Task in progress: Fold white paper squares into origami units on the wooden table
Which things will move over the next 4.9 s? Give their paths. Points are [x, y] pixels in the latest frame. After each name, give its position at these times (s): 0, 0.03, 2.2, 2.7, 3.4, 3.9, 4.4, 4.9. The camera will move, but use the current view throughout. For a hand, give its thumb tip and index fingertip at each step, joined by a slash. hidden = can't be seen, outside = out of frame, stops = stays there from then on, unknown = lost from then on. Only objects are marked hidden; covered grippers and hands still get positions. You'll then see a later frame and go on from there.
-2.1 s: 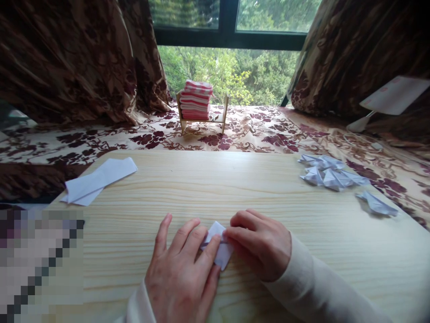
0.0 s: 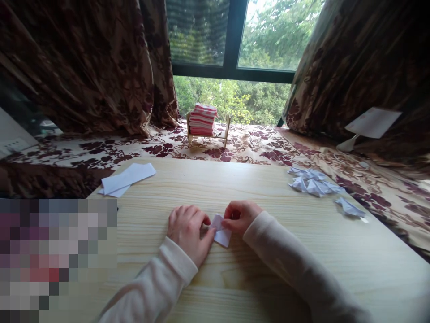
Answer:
small folded white paper square: [220, 231] [220, 230] [215, 213] [215, 212] [219, 207] [225, 208] [222, 208] [222, 212]
right hand: [223, 223]/[225, 222] [222, 223]/[225, 222] [222, 206]/[218, 209] [222, 208]/[217, 209] [225, 202]/[221, 206] [230, 202]/[227, 206] [226, 208]/[224, 211] [226, 202]/[226, 211]

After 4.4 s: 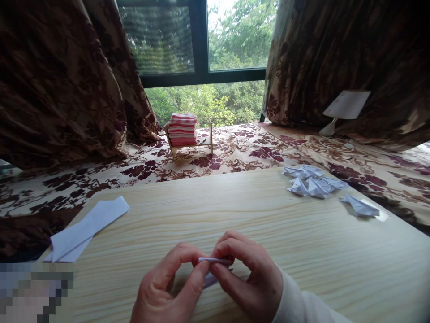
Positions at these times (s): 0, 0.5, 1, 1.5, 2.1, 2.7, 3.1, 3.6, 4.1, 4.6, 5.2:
small folded white paper square: [212, 270] [213, 278] [213, 265] [215, 269] [218, 268] [215, 271] [214, 270] [214, 288] [211, 305] [208, 309] [207, 291]
left hand: [207, 265]/[209, 269] [205, 257]/[211, 267] [210, 266]/[213, 281] [212, 267]/[218, 280] [207, 271]/[199, 307] [208, 269]/[206, 299] [205, 269]/[195, 306] [211, 268]/[213, 290] [207, 272]/[200, 296] [202, 263]/[196, 297] [202, 264]/[202, 288]
right hand: [218, 268]/[215, 275] [216, 258]/[219, 273] [213, 254]/[217, 268] [211, 259]/[217, 273] [220, 252]/[230, 273] [217, 253]/[227, 277] [224, 250]/[238, 277] [212, 265]/[218, 281] [208, 277]/[217, 299] [209, 281]/[218, 304] [213, 270]/[213, 281]

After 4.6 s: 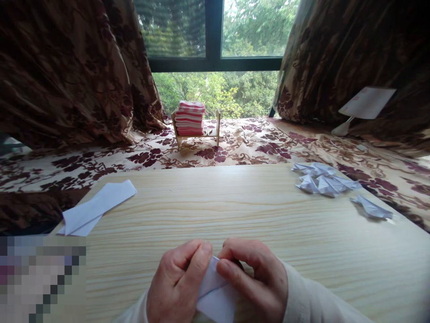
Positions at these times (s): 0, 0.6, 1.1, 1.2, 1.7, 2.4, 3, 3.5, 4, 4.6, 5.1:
small folded white paper square: [217, 288] [216, 272] [222, 259] [224, 262] [226, 270] outside outside outside outside outside outside
left hand: [212, 246]/[205, 277] [212, 247]/[211, 269] [216, 253]/[216, 275] [216, 255]/[216, 278] [219, 252]/[216, 277] outside outside outside outside outside outside/[186, 322]
right hand: [219, 263]/[226, 285] [223, 253]/[222, 264] [218, 249]/[221, 261] [218, 252]/[224, 266] [218, 244]/[222, 257] [201, 299]/[205, 296] outside/[201, 320] outside outside/[207, 322] outside/[196, 321] outside

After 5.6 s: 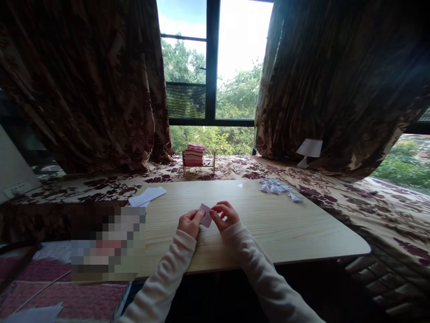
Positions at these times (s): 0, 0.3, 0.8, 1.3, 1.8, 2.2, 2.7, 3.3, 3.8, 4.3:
left hand: [205, 210]/[208, 213] [205, 209]/[207, 214] [207, 210]/[209, 216] [206, 212]/[208, 215] [207, 212]/[209, 215] [210, 215]/[212, 217] [212, 217]/[215, 220] [214, 220]/[214, 224] [210, 219]/[211, 220] [213, 220]/[214, 223]

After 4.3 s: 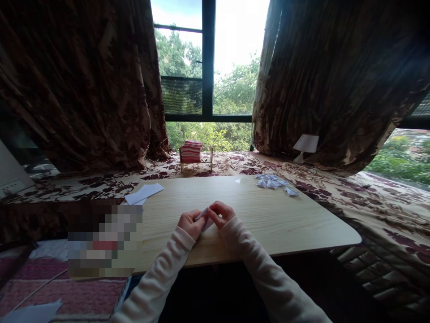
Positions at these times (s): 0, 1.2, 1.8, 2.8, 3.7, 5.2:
left hand: [209, 216]/[210, 219] [203, 210]/[205, 215] [208, 212]/[209, 215] [208, 214]/[211, 217] [208, 216]/[210, 216] [203, 211]/[207, 208]

